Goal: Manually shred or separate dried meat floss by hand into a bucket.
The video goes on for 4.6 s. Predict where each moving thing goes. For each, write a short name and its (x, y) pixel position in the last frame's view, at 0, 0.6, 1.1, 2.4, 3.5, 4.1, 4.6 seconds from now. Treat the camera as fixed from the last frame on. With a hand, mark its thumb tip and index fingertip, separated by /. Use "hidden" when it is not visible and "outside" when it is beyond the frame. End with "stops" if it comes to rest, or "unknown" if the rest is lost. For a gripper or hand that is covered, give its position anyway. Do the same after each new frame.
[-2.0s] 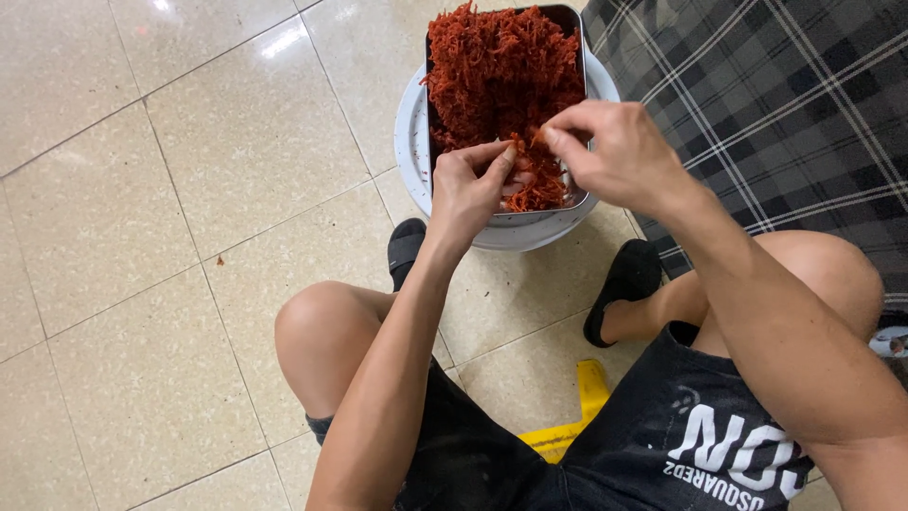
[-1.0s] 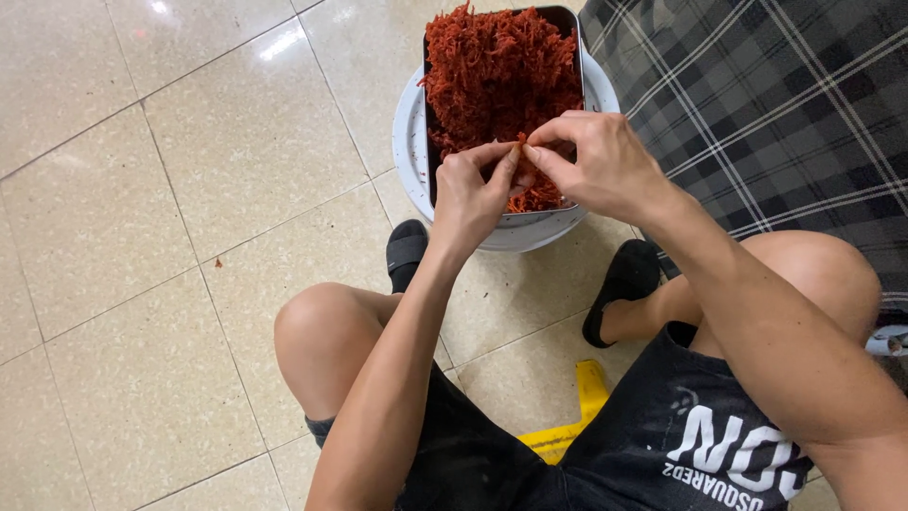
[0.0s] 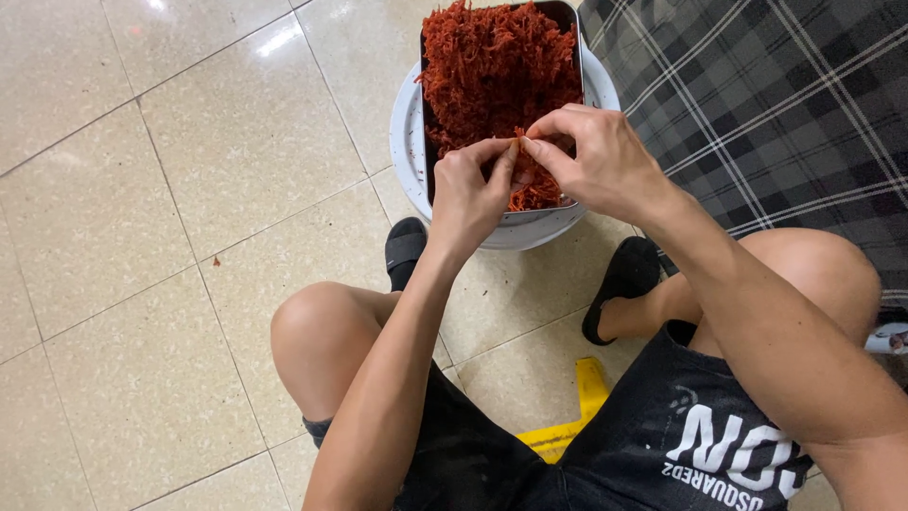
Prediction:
clump of red dried meat: (519, 136) (517, 137) (511, 138) (523, 152) (523, 140) (535, 170) (546, 234)
left hand: (514, 148)/(519, 140) (508, 142)/(516, 137) (503, 142)/(506, 133) (481, 120)/(509, 127) (517, 143)/(523, 138) (513, 185)/(513, 186) (543, 221)/(561, 228)
right hand: (533, 146)/(533, 141) (538, 136)/(538, 130) (533, 141)/(531, 136) (542, 156)/(536, 141) (537, 144)/(536, 141) (566, 171)/(564, 165) (561, 244)/(554, 226)

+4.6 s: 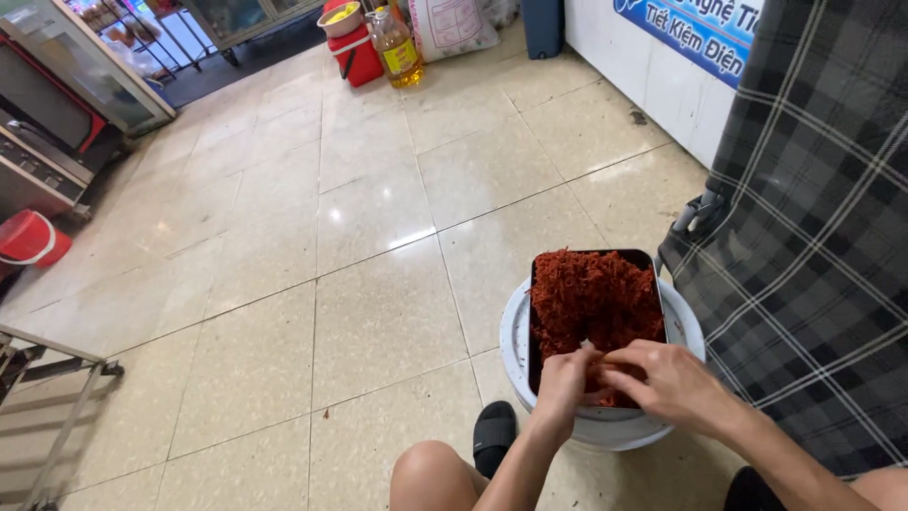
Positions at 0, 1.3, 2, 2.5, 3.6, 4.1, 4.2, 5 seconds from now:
clump of red dried meat: (596, 363) (586, 283) (581, 285) (581, 284) (585, 284) (572, 290) (570, 294) (583, 281)
left hand: (594, 352)/(610, 360) (563, 287)/(574, 281) (571, 286)/(581, 284) (571, 285)/(579, 283) (573, 281)/(580, 284) (541, 260)/(565, 265) (540, 259)/(563, 263) (576, 286)/(584, 279)
right hand: (610, 375)/(603, 357) (600, 276)/(593, 276) (590, 286)/(587, 278) (596, 282)/(592, 278) (605, 279)/(603, 274) (586, 298)/(584, 285) (581, 301)/(581, 290) (593, 281)/(594, 277)

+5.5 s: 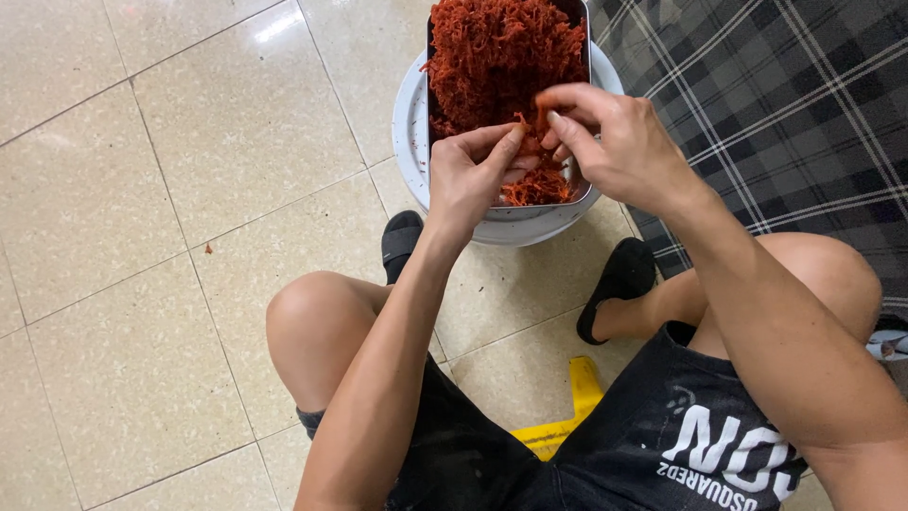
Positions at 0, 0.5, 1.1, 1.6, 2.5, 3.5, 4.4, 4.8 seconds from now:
clump of red dried meat: (528, 128) (531, 127) (530, 129) (521, 129) (523, 138) (537, 162) (531, 138) (529, 134)
left hand: (517, 132)/(523, 125) (521, 135)/(527, 128) (523, 136)/(527, 127) (511, 139)/(512, 125) (511, 142)/(516, 134) (521, 166)/(517, 162) (523, 145)/(531, 138) (522, 140)/(528, 138)
right hand: (554, 121)/(546, 116) (545, 131)/(542, 121) (543, 133)/(541, 127) (541, 132)/(539, 126) (545, 144)/(542, 136) (558, 156)/(556, 147) (544, 136)/(534, 128) (541, 135)/(538, 127)

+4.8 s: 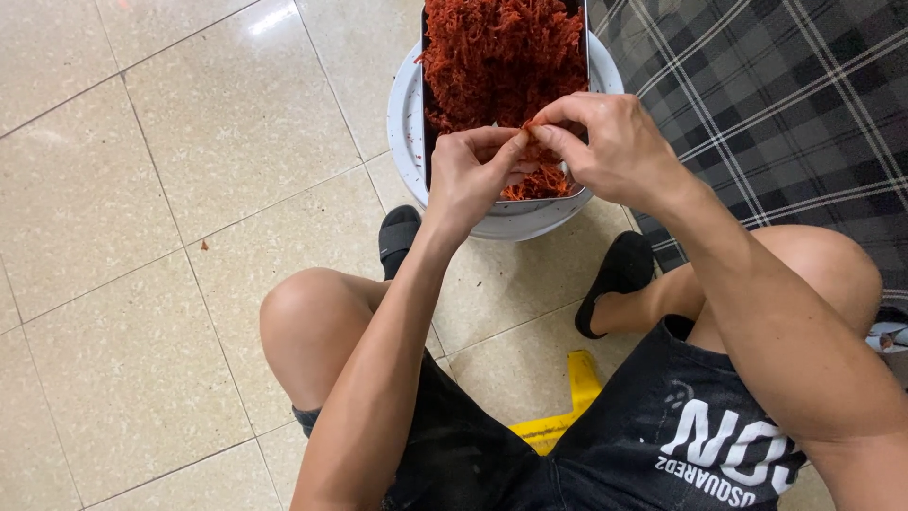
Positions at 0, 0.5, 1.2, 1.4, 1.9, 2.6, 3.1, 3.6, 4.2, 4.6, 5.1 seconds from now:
clump of red dried meat: (529, 129) (529, 143) (510, 146) (526, 132) (528, 130) (531, 132) (527, 131) (535, 154) hidden hidden hidden
left hand: (522, 135)/(528, 133) (516, 144)/(516, 139) (479, 109)/(508, 102) (512, 132)/(518, 112) (519, 134)/(514, 108) (522, 134)/(518, 106) (507, 142)/(504, 108) (530, 158)/(522, 131) (442, 95)/(470, 96) (464, 94)/(484, 87) (490, 118)/(484, 103)
right hand: (541, 130)/(538, 122) (558, 129)/(552, 125) (516, 170)/(509, 146) (534, 135)/(530, 118) (542, 131)/(535, 115) (543, 133)/(532, 92) (547, 134)/(541, 71) (547, 158)/(543, 145) (543, 154)/(539, 127) (549, 163)/(521, 154) (557, 160)/(541, 150)

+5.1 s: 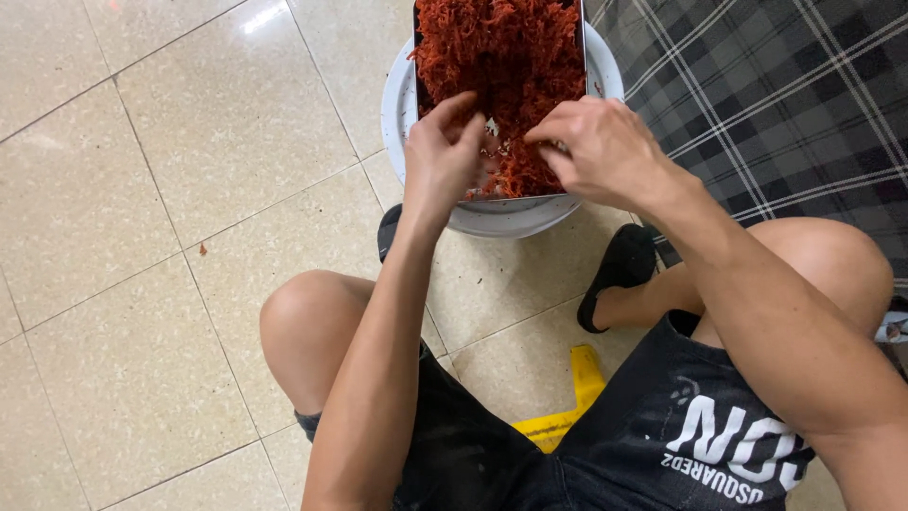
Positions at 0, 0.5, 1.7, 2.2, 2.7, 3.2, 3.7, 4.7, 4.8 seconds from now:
clump of red dried meat: hidden hidden (487, 140) (495, 114) (503, 126) (513, 124) (510, 149) (476, 137) (475, 137)
left hand: (481, 112)/(475, 96) (467, 135)/(464, 126) (445, 123)/(442, 118) (449, 114)/(447, 120) (484, 92)/(510, 94) (494, 111)/(507, 105) (509, 128)/(516, 123) (467, 105)/(477, 108) (466, 106)/(476, 108)
right hand: (551, 153)/(535, 143) (557, 168)/(515, 153) (509, 152)/(499, 120) (508, 123)/(496, 102) (525, 120)/(519, 79) (551, 95)/(529, 59) (549, 117)/(539, 72) (525, 146)/(530, 139) (524, 143)/(533, 136)

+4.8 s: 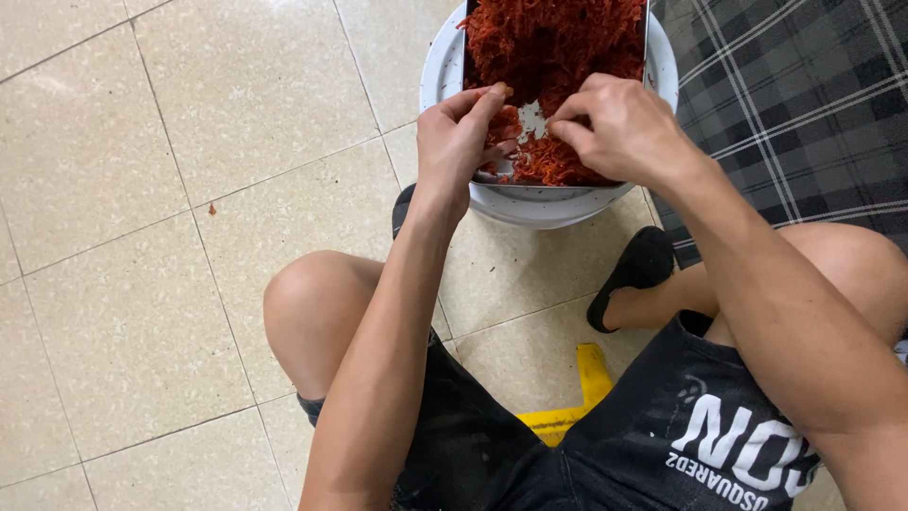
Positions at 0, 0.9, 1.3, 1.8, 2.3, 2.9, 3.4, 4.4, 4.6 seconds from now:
clump of red dried meat: (502, 124) (531, 128) (540, 115) (542, 113) (551, 105) (550, 110) (534, 113) (562, 108) (538, 118)
left hand: (497, 89)/(506, 93) (516, 104)/(533, 94) (517, 109)/(532, 83) (522, 112)/(534, 78) (541, 108)/(549, 102) (546, 115)/(550, 108) (523, 111)/(528, 109) (536, 114)/(545, 112) (529, 115)/(535, 117)
right hand: (550, 135)/(558, 128) (572, 146)/(573, 119) (570, 118)/(568, 108) (565, 125)/(565, 114) (572, 111)/(571, 102) (568, 115)/(563, 107) (608, 62)/(608, 58) (593, 82)/(589, 87) (645, 29)/(630, 53)

